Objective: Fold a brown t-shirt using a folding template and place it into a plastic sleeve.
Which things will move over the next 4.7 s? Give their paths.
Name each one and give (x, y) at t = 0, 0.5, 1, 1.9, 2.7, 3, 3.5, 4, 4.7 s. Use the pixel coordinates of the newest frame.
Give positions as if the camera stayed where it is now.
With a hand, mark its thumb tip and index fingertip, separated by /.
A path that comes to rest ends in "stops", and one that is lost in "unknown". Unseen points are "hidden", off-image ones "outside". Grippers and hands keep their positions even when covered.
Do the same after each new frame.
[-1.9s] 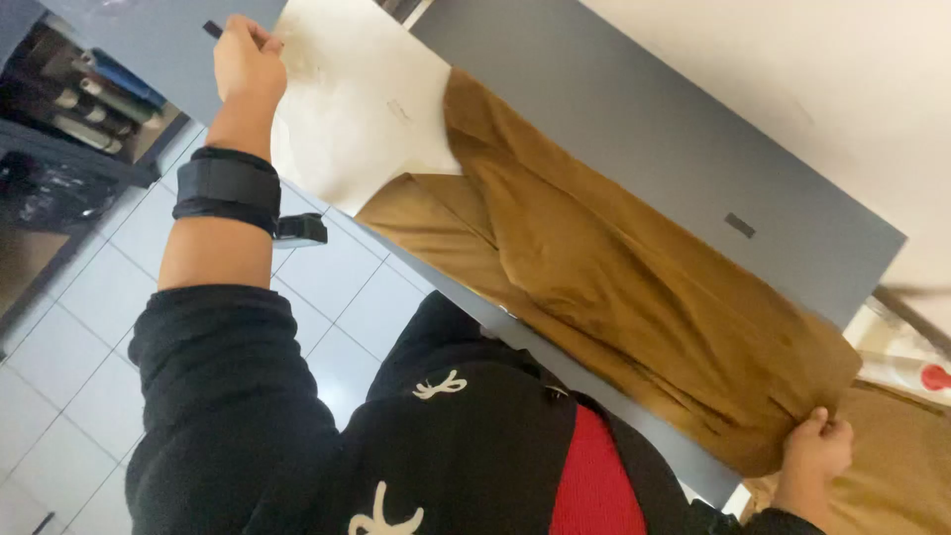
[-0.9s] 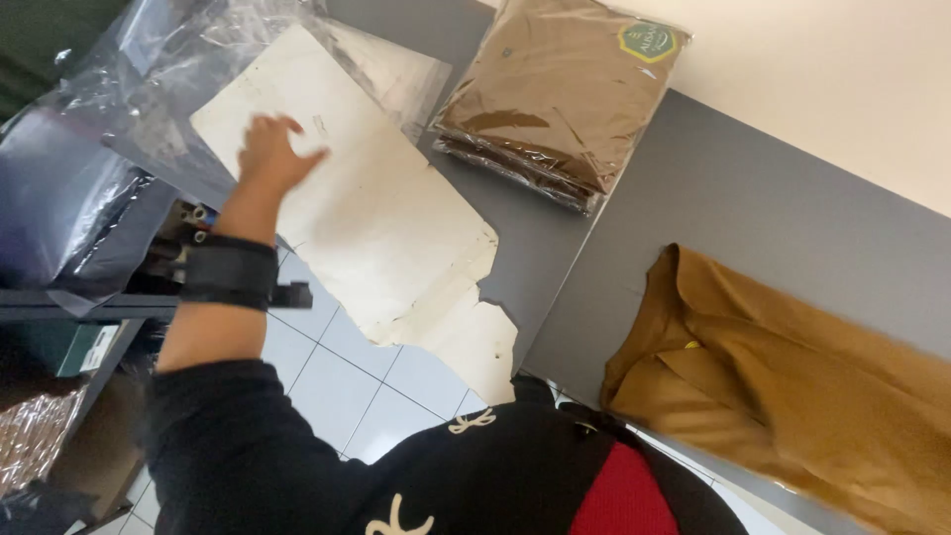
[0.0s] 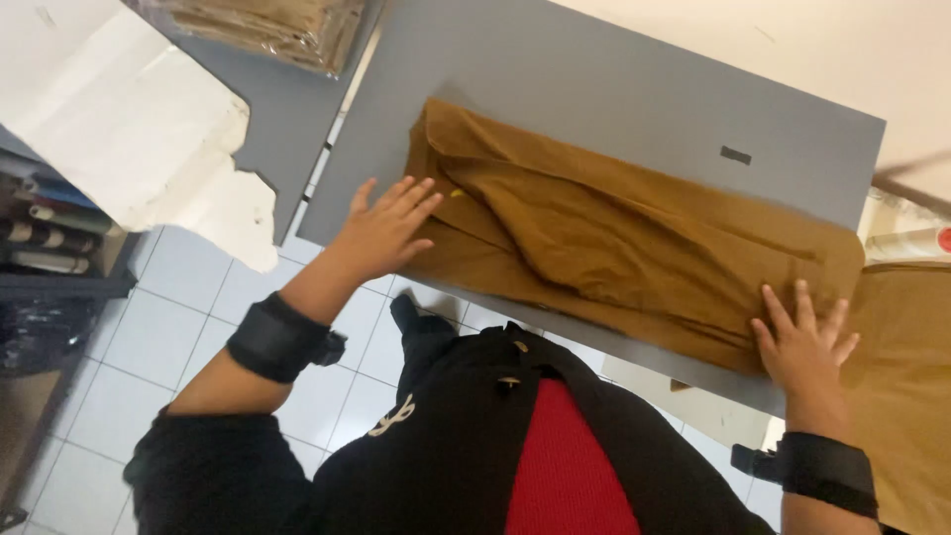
lint roller with red handle: (929, 241) (929, 241) (929, 241) (925, 294) (611, 274) (692, 268) (905, 358) (696, 248) (759, 230)
left hand: (423, 244)/(428, 191) (470, 225)/(458, 186) (534, 212)/(529, 179) (545, 215)/(527, 156) (551, 220)/(525, 157) stops
right hand: (758, 320)/(773, 287) (751, 347)/(767, 312) (817, 332)/(829, 303) outside (657, 317)/(674, 300) (698, 306)/(715, 309) (879, 375)/(897, 389) (711, 283)/(724, 289) (770, 271)/(784, 279)

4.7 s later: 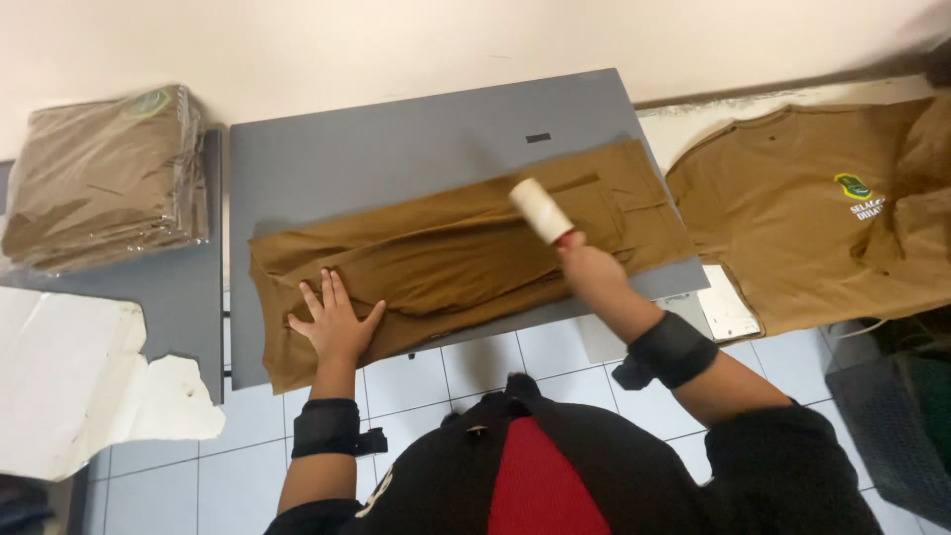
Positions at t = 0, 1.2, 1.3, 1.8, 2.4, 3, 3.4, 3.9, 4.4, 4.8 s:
brown t-shirt: (468, 256) (468, 256) (468, 256) (468, 256) (468, 256) (466, 262) (477, 266) (505, 236) (444, 225) (434, 234)
lint roller with red handle: (551, 221) (761, 221) (751, 215) (748, 121) (747, 88) (782, 125) stops
left hand: (383, 307)/(331, 272) (375, 304)/(320, 275) (378, 306)/(324, 275) (380, 316)/(354, 301) (431, 292)/(386, 274) (528, 283)/(507, 243) (541, 299)/(528, 255) (560, 321)/(556, 254) (556, 299)/(550, 271) (528, 345)/(504, 303)
right hand: (567, 249)/(583, 248) (756, 257)/(773, 250) (754, 255)/(767, 248) (733, 140)/(740, 141) (717, 130)/(739, 81) (643, 236)/(662, 216) (671, 279)/(687, 289) (713, 212)/(697, 188) (542, 133)/(546, 100) (580, 211)/(574, 205)

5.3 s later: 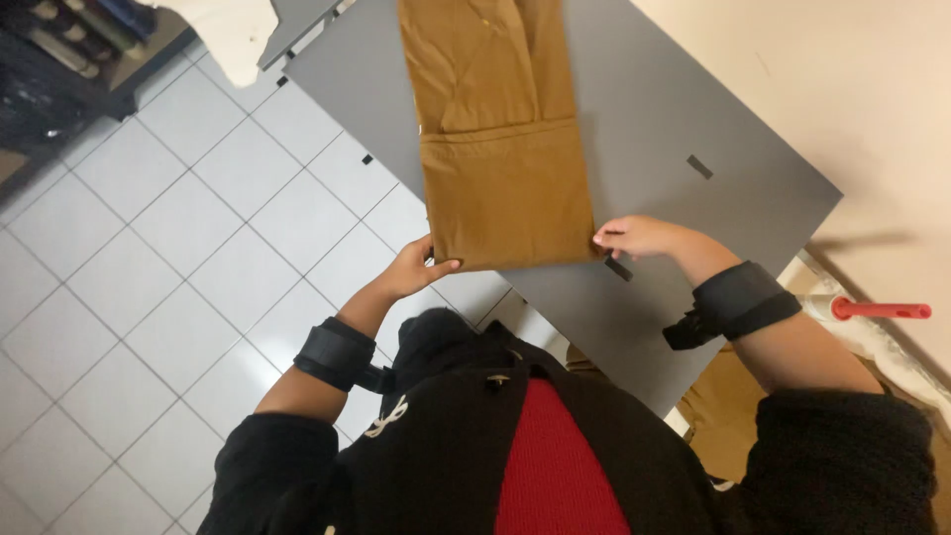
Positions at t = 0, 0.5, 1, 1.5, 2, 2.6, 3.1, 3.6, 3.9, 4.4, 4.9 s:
brown t-shirt: (498, 131) (509, 151) (527, 155) (509, 146) (509, 161) (580, 215) (577, 246) (617, 254) (619, 255) (614, 249) (604, 253)
left hand: (459, 265)/(460, 241) (446, 259)/(447, 261) (451, 183)/(441, 173) (450, 278)/(448, 239) (450, 300)/(450, 263) (465, 289)/(480, 285) (447, 294)/(443, 293) (541, 226)/(553, 205) (570, 217)/(564, 197) (515, 224)/(566, 230) (479, 279)/(520, 288)
right hand: (597, 233)/(597, 239) (579, 167)/(591, 169) (610, 163)/(625, 160) (592, 261)/(607, 237) (593, 271)/(597, 251) (585, 371)/(600, 336) (558, 402)/(561, 372) (647, 336)/(669, 329) (669, 308)/(683, 310) (650, 339)/(665, 313) (587, 401)/(583, 357)

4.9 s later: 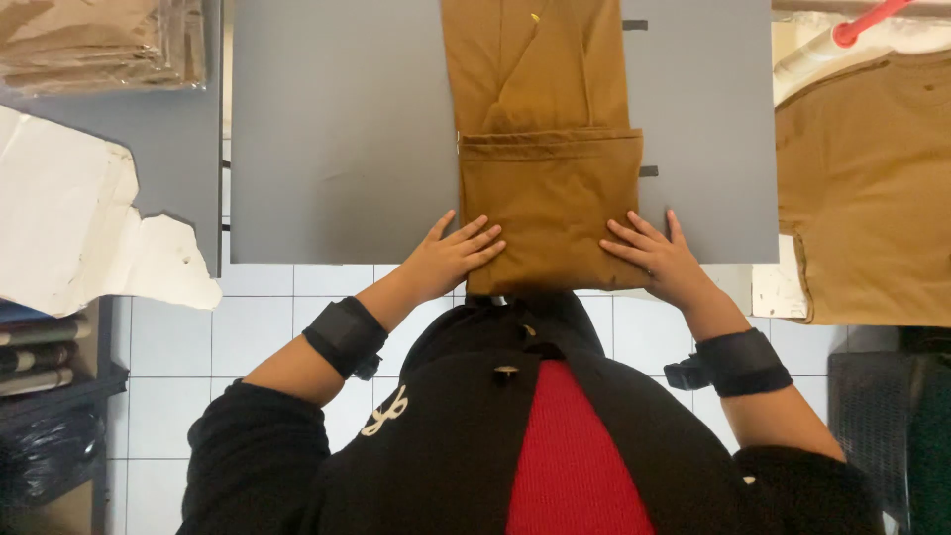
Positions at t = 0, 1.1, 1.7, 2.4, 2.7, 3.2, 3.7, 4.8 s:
brown t-shirt: (545, 146) (546, 122) (540, 117) (540, 105) (542, 116) (538, 125) (539, 133) (537, 118)
left hand: (465, 260)/(503, 237) (472, 75)/(462, 59) (472, 140)/(438, 104) (459, 158)/(450, 158) (460, 166)/(447, 173) (470, 185)/(443, 168) (441, 174)/(431, 147) (485, 230)/(477, 226)
right hand: (639, 278)/(604, 246) (623, 78)/(635, 75) (623, 133)/(656, 102) (632, 154)/(638, 155) (637, 152)/(648, 154) (551, 195)/(550, 153) (532, 196)/(525, 151) (661, 146)/(665, 145)

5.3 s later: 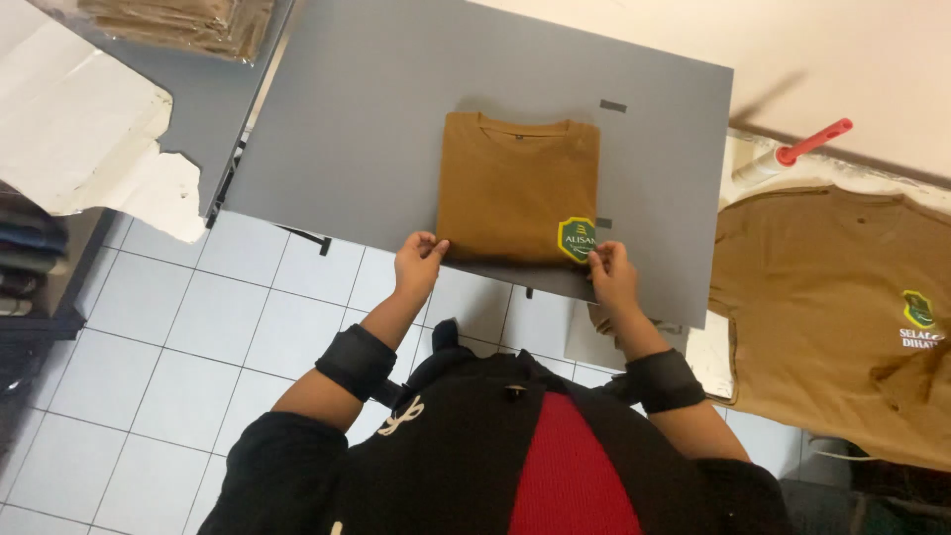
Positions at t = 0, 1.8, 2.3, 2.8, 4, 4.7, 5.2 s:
brown t-shirt: (520, 190) (623, 223) stops
white cardboard folding template: (74, 126) (128, 184) (21, 208) (27, 183) outside outside outside
clear plastic sleeve: hidden hidden hidden hidden (68, 55) outside (117, 92)
left hand: (446, 240)/(436, 241) (147, 259)/(122, 269) outside (37, 238)/outside (89, 239)/(58, 173) (97, 242)/(69, 178) (104, 221)/(61, 162)

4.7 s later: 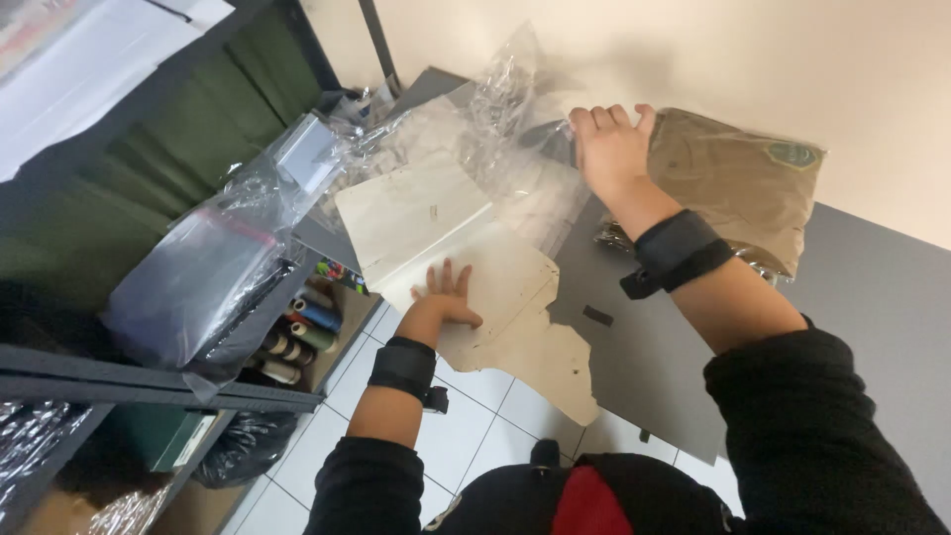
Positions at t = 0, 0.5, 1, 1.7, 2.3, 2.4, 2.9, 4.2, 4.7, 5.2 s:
clear plastic sleeve: (535, 186) (683, 272) (781, 403) (812, 398) (792, 393) (800, 391) (870, 435) (915, 401) (849, 411) (881, 359)
left hand: (476, 331)/(468, 267) (474, 309)/(464, 251) (624, 372)/(662, 340) (696, 410)/(715, 356) (702, 391)/(718, 343) (703, 388)/(723, 345) (843, 382)/(827, 377) (854, 300)/(873, 265) (719, 449)/(756, 402) (806, 450)/(840, 399)
right hand: (581, 126)/(579, 122) (801, 288)/(809, 249) (914, 500)/(914, 483) outside outside outside outside outside outside outside

